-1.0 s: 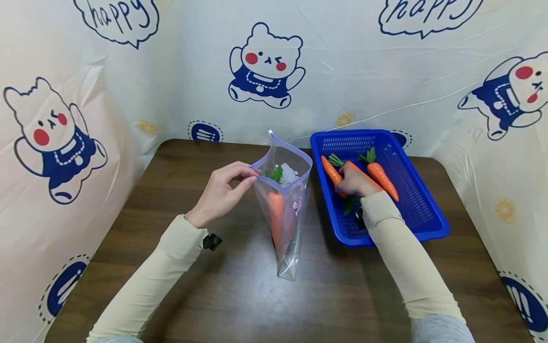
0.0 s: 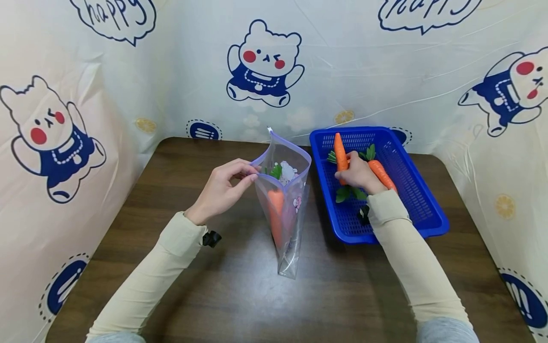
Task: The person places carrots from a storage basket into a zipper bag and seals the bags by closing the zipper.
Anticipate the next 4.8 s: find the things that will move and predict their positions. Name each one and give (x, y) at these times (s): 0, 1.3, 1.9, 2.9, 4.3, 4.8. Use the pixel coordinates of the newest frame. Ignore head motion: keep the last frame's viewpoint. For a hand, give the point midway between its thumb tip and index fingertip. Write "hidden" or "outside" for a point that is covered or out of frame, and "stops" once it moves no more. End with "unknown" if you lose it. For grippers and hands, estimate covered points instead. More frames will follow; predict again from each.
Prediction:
large carrot with broad leaves: (342, 159) (360, 127) (369, 110) (355, 98) (300, 130) (275, 208)
right hand: (333, 165) (345, 129) (351, 110) (339, 104) (289, 131) (298, 131)

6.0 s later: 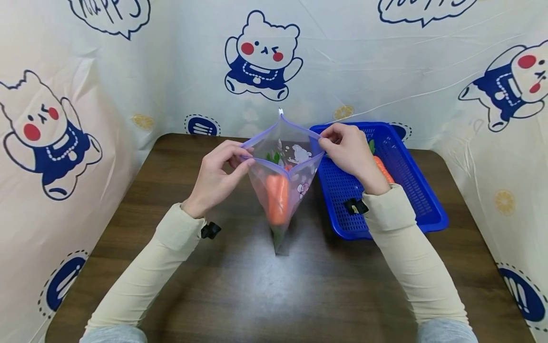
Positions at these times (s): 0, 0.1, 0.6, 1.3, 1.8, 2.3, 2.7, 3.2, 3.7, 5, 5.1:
right hand: (314, 139) (315, 139) (314, 143) (315, 141) (325, 128) (336, 121) (342, 123) (343, 134) (341, 146) (336, 159) (336, 160)

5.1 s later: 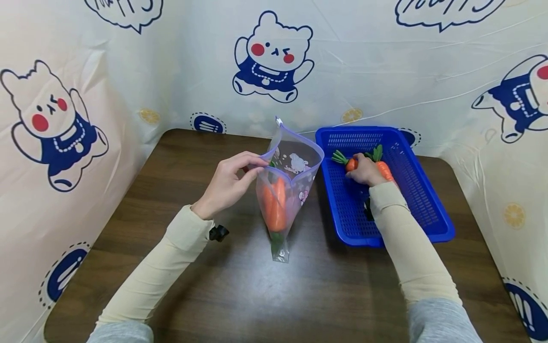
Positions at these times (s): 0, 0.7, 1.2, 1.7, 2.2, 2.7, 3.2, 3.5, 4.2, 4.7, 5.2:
carrot with thin green stalks: (357, 167) (350, 173) (350, 174) (349, 174) (349, 174) (349, 174) (351, 172) (351, 170) (352, 166) (353, 160) (353, 154)
right hand: (343, 165) (339, 168) (338, 170) (338, 171) (338, 171) (338, 171) (340, 170) (341, 167) (341, 164) (341, 158) (340, 151)

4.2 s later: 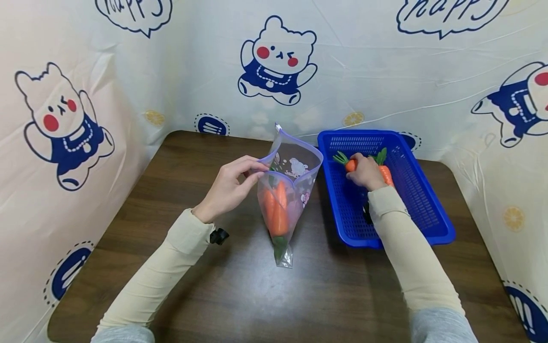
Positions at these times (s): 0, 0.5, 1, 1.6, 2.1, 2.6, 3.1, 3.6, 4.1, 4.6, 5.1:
carrot with thin green stalks: (354, 168) (354, 162) (354, 157) (353, 148) (353, 143) (354, 141) (350, 131) (350, 116) (342, 111) (336, 108) (314, 126)
right hand: (343, 166) (343, 160) (342, 153) (339, 143) (338, 134) (341, 122) (339, 109) (347, 93) (342, 88) (339, 84) (313, 102)

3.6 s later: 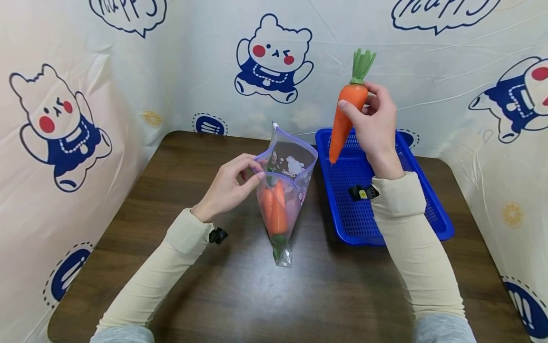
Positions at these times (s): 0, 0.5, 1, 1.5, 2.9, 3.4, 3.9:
carrot with thin green stalks: (346, 114) (337, 109) (331, 106) (309, 125) (298, 142) (287, 164) (278, 205)
right hand: (342, 91) (337, 86) (333, 82) (308, 100) (291, 119) (291, 125) (307, 123)

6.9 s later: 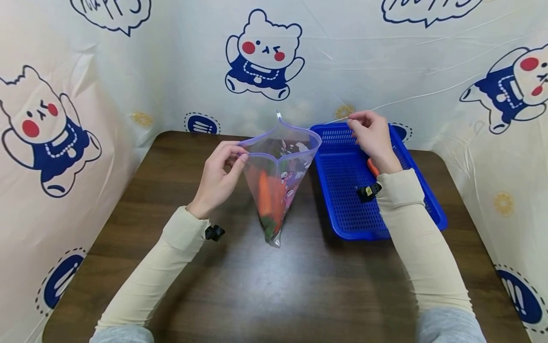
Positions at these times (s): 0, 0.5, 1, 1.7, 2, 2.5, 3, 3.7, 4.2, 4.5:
carrot with dark green leaves: (373, 169) (373, 169) (373, 169) (374, 175) (372, 174) (367, 174) stops
right hand: (341, 119) (360, 121) (368, 138) (366, 155) (364, 157) (358, 163) (354, 167) stops

